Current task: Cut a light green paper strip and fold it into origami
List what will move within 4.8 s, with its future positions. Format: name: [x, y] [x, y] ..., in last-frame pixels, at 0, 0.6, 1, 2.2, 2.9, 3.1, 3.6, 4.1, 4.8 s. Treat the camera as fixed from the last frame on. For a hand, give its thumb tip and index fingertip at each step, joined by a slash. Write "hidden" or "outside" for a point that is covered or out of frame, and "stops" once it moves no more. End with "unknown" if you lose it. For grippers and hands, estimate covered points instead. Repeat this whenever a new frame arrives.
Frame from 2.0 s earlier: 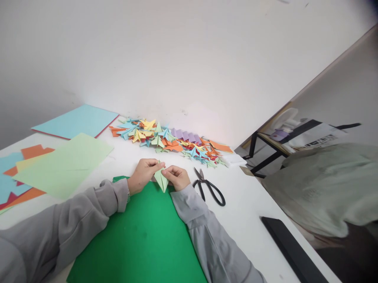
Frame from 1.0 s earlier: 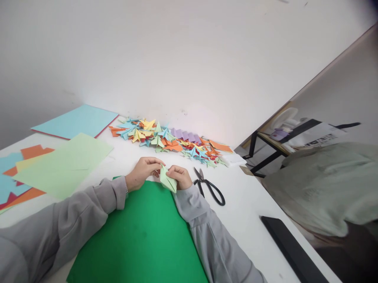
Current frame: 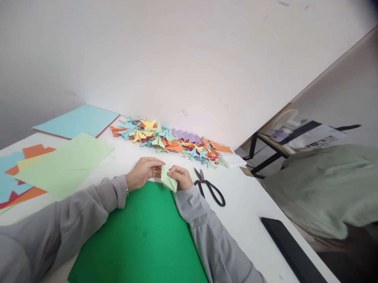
folded light green paper: [168, 180] [165, 181] [165, 179] [163, 179] [164, 180] [164, 180] [161, 181] [159, 181] [160, 176]
left hand: [163, 163]/[166, 163] [168, 165]/[164, 170] [163, 157]/[164, 169] [165, 163]/[165, 164] [165, 163]/[166, 166] [165, 164]/[165, 165] [166, 166]/[160, 172] stops
right hand: [167, 173]/[171, 175] [164, 173]/[167, 176] [163, 173]/[167, 176] [163, 169]/[163, 172] [163, 170]/[163, 172] [163, 170]/[163, 173] [159, 172]/[161, 175] [156, 175]/[160, 179] [158, 177]/[162, 175]

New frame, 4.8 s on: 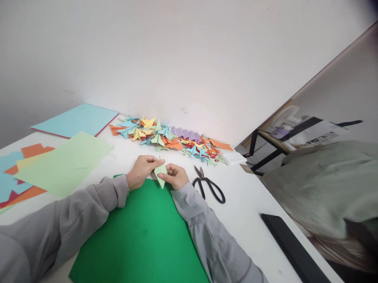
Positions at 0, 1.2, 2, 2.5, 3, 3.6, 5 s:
folded light green paper: [161, 175] [167, 166] [167, 163] [167, 164] [167, 170] [166, 173] [166, 164]
left hand: [165, 162]/[161, 167] [167, 179]/[168, 160] [166, 170]/[163, 157] [167, 172]/[165, 159] [168, 177]/[167, 163] [169, 175]/[169, 165] [167, 170]/[164, 162]
right hand: [158, 175]/[163, 173] [167, 163]/[171, 169] [171, 164]/[169, 161] [167, 165]/[173, 162] [164, 165]/[168, 171] [163, 166]/[168, 173] [166, 165]/[171, 173]

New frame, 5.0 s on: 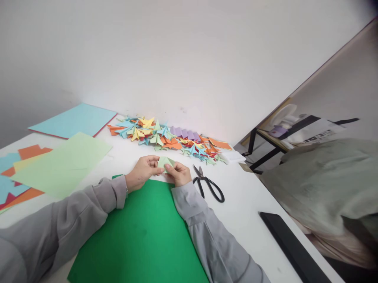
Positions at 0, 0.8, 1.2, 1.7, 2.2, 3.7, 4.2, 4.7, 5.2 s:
folded light green paper: [165, 164] [165, 164] [166, 165] [169, 166] [169, 172] [169, 163] stops
left hand: [167, 170]/[163, 162] [169, 170]/[166, 164] [169, 171]/[164, 162] [168, 174]/[164, 164] [168, 179]/[169, 166] [167, 169]/[163, 160] stops
right hand: [166, 164]/[171, 172] [165, 164]/[169, 173] [169, 162]/[169, 170] [167, 164]/[170, 168] [166, 164]/[171, 174] [164, 164]/[165, 166] stops

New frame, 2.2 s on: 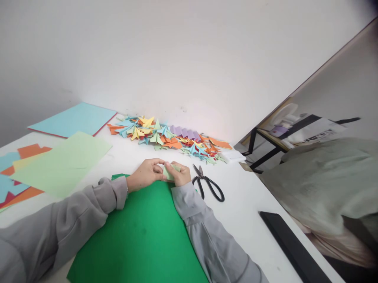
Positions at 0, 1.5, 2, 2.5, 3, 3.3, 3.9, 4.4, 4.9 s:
folded light green paper: [169, 171] [169, 162] [169, 162] [170, 162] [169, 163] [171, 163] [169, 168] [168, 162] [165, 156]
left hand: [168, 179]/[169, 166] [167, 168]/[163, 160] [167, 169]/[164, 160] [167, 169]/[164, 159] [167, 170]/[164, 159] [167, 172]/[165, 160] [169, 175]/[168, 162] [167, 167]/[162, 158] [162, 161]/[160, 159]
right hand: [166, 163]/[171, 174] [164, 164]/[165, 166] [165, 163]/[165, 167] [164, 164]/[165, 167] [167, 161]/[166, 166] [163, 165]/[165, 168] [172, 159]/[172, 165] [174, 158]/[173, 166] [178, 155]/[171, 162]

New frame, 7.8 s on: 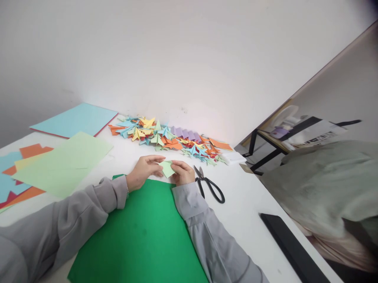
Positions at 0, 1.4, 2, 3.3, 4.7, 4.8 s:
left hand: [165, 169]/[167, 159] [166, 162]/[164, 159] [162, 166]/[166, 160] [165, 164]/[165, 166] [164, 159]/[166, 163] [164, 160]/[167, 164]

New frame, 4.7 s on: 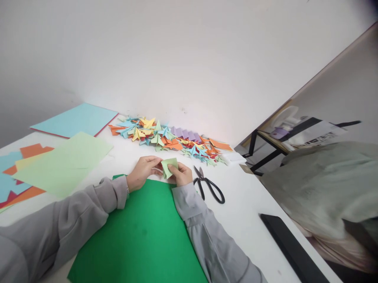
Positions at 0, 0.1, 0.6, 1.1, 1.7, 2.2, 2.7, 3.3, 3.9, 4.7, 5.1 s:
left hand: [164, 159]/[166, 163] [164, 160]/[167, 164] [165, 161]/[168, 165] [167, 164]/[168, 165] [165, 160]/[167, 164] [167, 165]/[168, 165] [168, 167]/[164, 165] [167, 167]/[164, 165] [167, 169]/[167, 163] [169, 171]/[171, 168] [160, 167]/[167, 165]
right hand: [167, 165]/[167, 165] [168, 164]/[167, 165] [167, 164]/[166, 166] [167, 165]/[167, 167] [166, 165]/[166, 166] [166, 165]/[166, 167] [166, 166]/[165, 168] [164, 167]/[164, 166] [165, 169]/[166, 166] [161, 172]/[161, 167] [165, 168]/[163, 165]

